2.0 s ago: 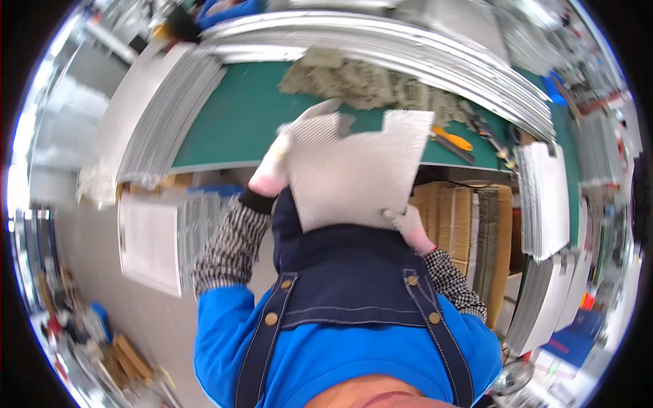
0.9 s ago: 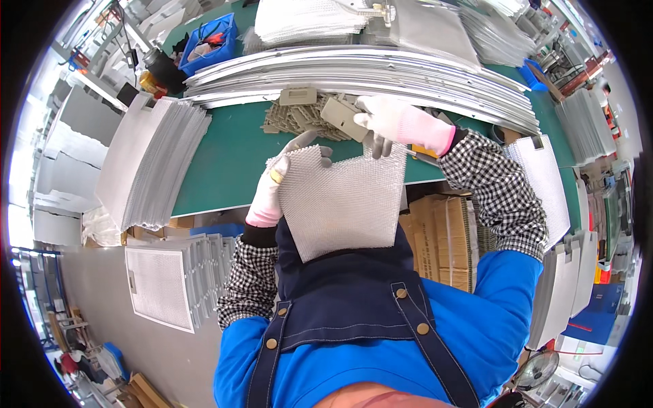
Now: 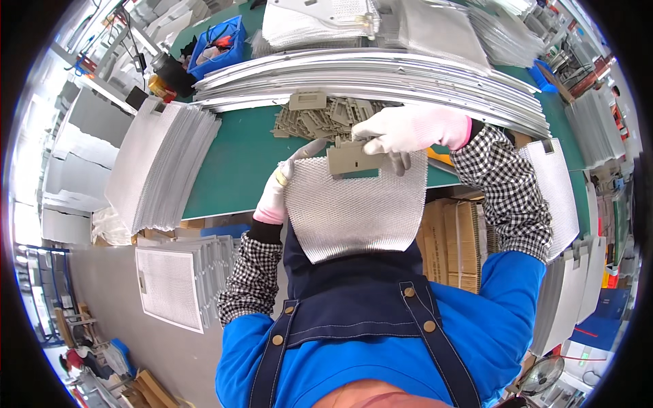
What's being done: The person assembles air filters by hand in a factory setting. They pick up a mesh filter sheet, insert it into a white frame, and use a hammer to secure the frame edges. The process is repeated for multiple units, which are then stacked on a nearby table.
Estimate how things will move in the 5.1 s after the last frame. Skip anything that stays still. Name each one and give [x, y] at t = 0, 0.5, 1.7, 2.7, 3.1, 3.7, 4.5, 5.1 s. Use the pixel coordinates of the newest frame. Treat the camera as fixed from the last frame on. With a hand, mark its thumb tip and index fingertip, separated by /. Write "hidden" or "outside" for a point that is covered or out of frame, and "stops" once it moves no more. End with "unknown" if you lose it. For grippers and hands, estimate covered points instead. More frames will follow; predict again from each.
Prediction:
silver mesh filter sheet: [355, 210] [353, 211] [352, 214] [346, 198] [347, 193] [350, 197] [339, 196] [405, 168]
beige plastic handle plate: [356, 157] [351, 146] [359, 167] [339, 141] [342, 140] [351, 147] [350, 154] [355, 166]
white metal frame strip: hidden hidden hidden hidden hidden [403, 81] [292, 149] [382, 138]
left hand: [290, 165]/[317, 142] [330, 170]/[321, 154] [350, 186]/[355, 168] [255, 140]/[279, 136] [284, 142]/[286, 133] [293, 147]/[302, 141] [292, 160]/[292, 157] [291, 171]/[280, 158]
right hand: [370, 148]/[355, 138] [368, 139]/[360, 130] [381, 165]/[376, 153] [429, 83]/[432, 72] [437, 90]/[436, 77] [525, 106]/[524, 100] [325, 146]/[328, 137] [312, 176]/[332, 159]

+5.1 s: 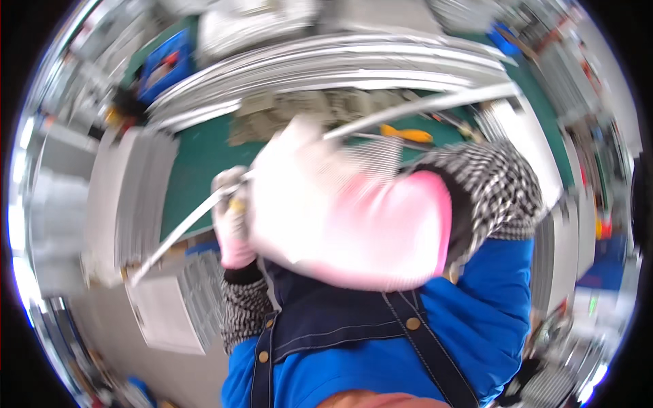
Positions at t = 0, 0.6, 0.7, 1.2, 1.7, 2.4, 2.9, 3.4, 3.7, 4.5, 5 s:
silver mesh filter sheet: [372, 158] [341, 208] [383, 152] [328, 223] [331, 224] [327, 215] [323, 214] [319, 216] [333, 173] [316, 166] [294, 170]
beige plastic handle plate: [317, 167] [325, 178] [326, 179] [331, 184] [339, 189] [321, 175] [297, 189] [300, 183] [342, 106] [314, 84] [290, 89]
white metal frame strip: [342, 131] [326, 144] [346, 128] [304, 171] [311, 180] [304, 166] [304, 167] [301, 163] [320, 87] [310, 64] [281, 70]
left hand: [251, 185]/[238, 173] [246, 204]/[238, 182] [247, 208]/[237, 192] [265, 209]/[250, 192] [272, 205]/[256, 188] [238, 240]/[232, 229] [264, 199]/[249, 194] [251, 190]/[244, 185] [244, 126]/[242, 117] [221, 121]/[228, 116] [218, 166]/[227, 156]
right hand: [271, 190]/[290, 166] [246, 293]/[210, 243] [276, 242]/[235, 188] [369, 156]/[367, 142] [382, 168]/[385, 157] [389, 158]/[391, 138] [368, 163]/[368, 152] [376, 222]/[372, 205] [398, 170]/[388, 159] [395, 167]/[381, 153] [378, 166]/[366, 153]

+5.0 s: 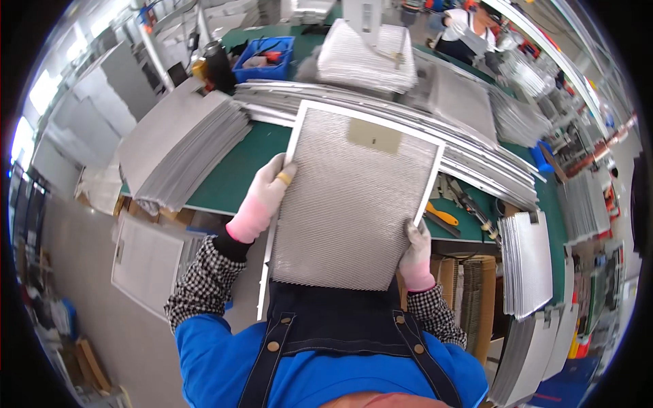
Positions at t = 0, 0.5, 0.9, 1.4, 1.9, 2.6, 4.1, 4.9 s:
silver mesh filter sheet: [349, 198] [372, 182] [398, 177] [438, 158] [513, 188] [486, 184] [371, 261] [371, 266]
beige plastic handle plate: [373, 137] [417, 119] [452, 118] [513, 96] [563, 149] [533, 144] hidden hidden
white metal frame strip: [373, 119] [422, 104] [456, 104] [532, 100] [578, 151] [547, 148] [451, 268] [448, 281]
left hand: [295, 165]/[302, 162] [309, 191]/[310, 186] [311, 217]/[313, 208] [312, 192]/[324, 193] [400, 163]/[390, 139] [384, 154]/[375, 139] [323, 215]/[328, 204] [305, 229]/[323, 207]
right hand: [411, 222]/[403, 210] [433, 215]/[424, 208] [455, 215]/[444, 206] [481, 216]/[482, 201] [524, 261]/[522, 244] [502, 247]/[495, 232] [341, 209]/[350, 211] [340, 230]/[349, 217]

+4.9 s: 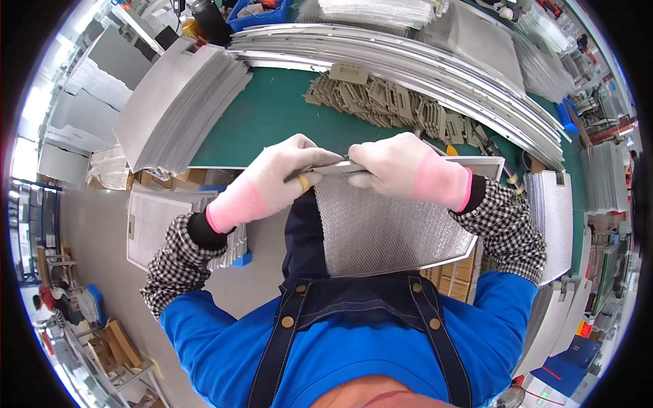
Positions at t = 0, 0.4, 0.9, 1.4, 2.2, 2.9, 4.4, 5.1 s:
silver mesh filter sheet: [390, 219] [389, 221] [368, 198] [405, 99] [335, 203] [300, 223] [321, 210] [319, 207]
beige plastic handle plate: hidden hidden [429, 166] [521, 35] [256, 219] [242, 248] hidden hidden
white metal frame strip: [475, 243] [475, 244] [440, 163] [549, 40] [245, 233] [239, 268] [260, 264] [239, 262]
left hand: [313, 178]/[333, 152] [312, 165]/[335, 148] [289, 170]/[287, 163] [255, 135]/[257, 121] [292, 157]/[302, 145] [294, 168]/[294, 158] [338, 157]/[333, 146] [342, 157]/[339, 147]
right hand: [355, 178]/[364, 163] [349, 170]/[357, 152] [410, 245]/[404, 243] [464, 186]/[472, 164] [364, 156]/[356, 137] [324, 153]/[325, 147] [386, 142]/[392, 142] [379, 149]/[375, 137]

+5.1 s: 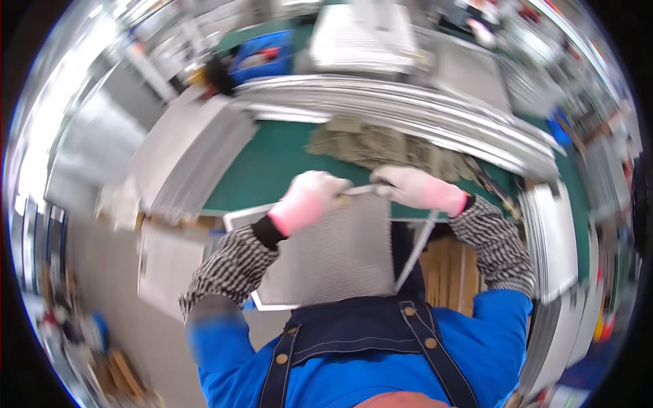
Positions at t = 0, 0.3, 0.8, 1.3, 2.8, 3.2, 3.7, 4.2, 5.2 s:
silver mesh filter sheet: [326, 247] [335, 247] [329, 249] [328, 267] [332, 252] [331, 257] [296, 238] [378, 172] [336, 222]
beige plastic handle plate: hidden hidden hidden [271, 268] hidden hidden hidden [362, 201] [364, 272]
white metal frame strip: [253, 296] [281, 304] [286, 305] [293, 309] [266, 290] [262, 291] [265, 303] [361, 205] [367, 278]
yellow plastic scraper: [463, 199] [463, 199] [462, 198] [293, 240] hidden hidden [467, 199] stops
left hand: [346, 201]/[343, 193] [352, 194]/[348, 189] [354, 198]/[348, 191] [356, 201]/[353, 194] [362, 206]/[363, 194] [369, 218]/[378, 200] [268, 184]/[259, 163] [286, 144]/[295, 129] [331, 149]/[328, 127]
right hand: [378, 193]/[375, 181] [488, 185]/[491, 184] [470, 206]/[475, 196] [307, 243]/[296, 238] [388, 202]/[385, 197] [394, 213]/[399, 211] [372, 251]/[368, 234] [465, 160]/[464, 156] [355, 140]/[352, 137]

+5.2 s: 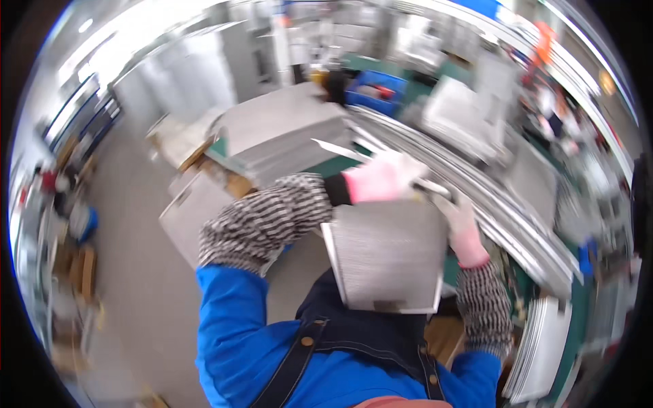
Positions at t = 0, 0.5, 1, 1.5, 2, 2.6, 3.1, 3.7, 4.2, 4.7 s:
silver mesh filter sheet: [388, 253] [397, 259] [416, 277] [417, 281] [417, 284] [406, 275] [403, 283] [396, 281] [410, 274] [410, 273]
beige plastic handle plate: [390, 305] [385, 312] [388, 317] hidden hidden [381, 316] [382, 319] [386, 315] [390, 312] [391, 308]
white metal frame strip: [390, 311] [394, 319] [442, 314] [435, 312] [435, 311] [436, 308] [434, 313] [416, 318] [401, 321] [402, 315]
left hand: [413, 193]/[418, 175] [395, 214]/[393, 203] [422, 225]/[420, 212] [438, 241]/[442, 199] [425, 244]/[430, 233] [404, 217]/[408, 206] [405, 217]/[401, 218] [393, 216]/[397, 214] [400, 216]/[399, 220] [402, 221]/[400, 212]
right hand: [435, 196]/[431, 192] [460, 221]/[458, 210] [453, 227]/[453, 225] [448, 234]/[450, 233] [456, 244]/[443, 240] [419, 219]/[421, 214] [422, 229]/[425, 217] [406, 227]/[410, 214] [415, 222]/[410, 205] [413, 226]/[410, 210]

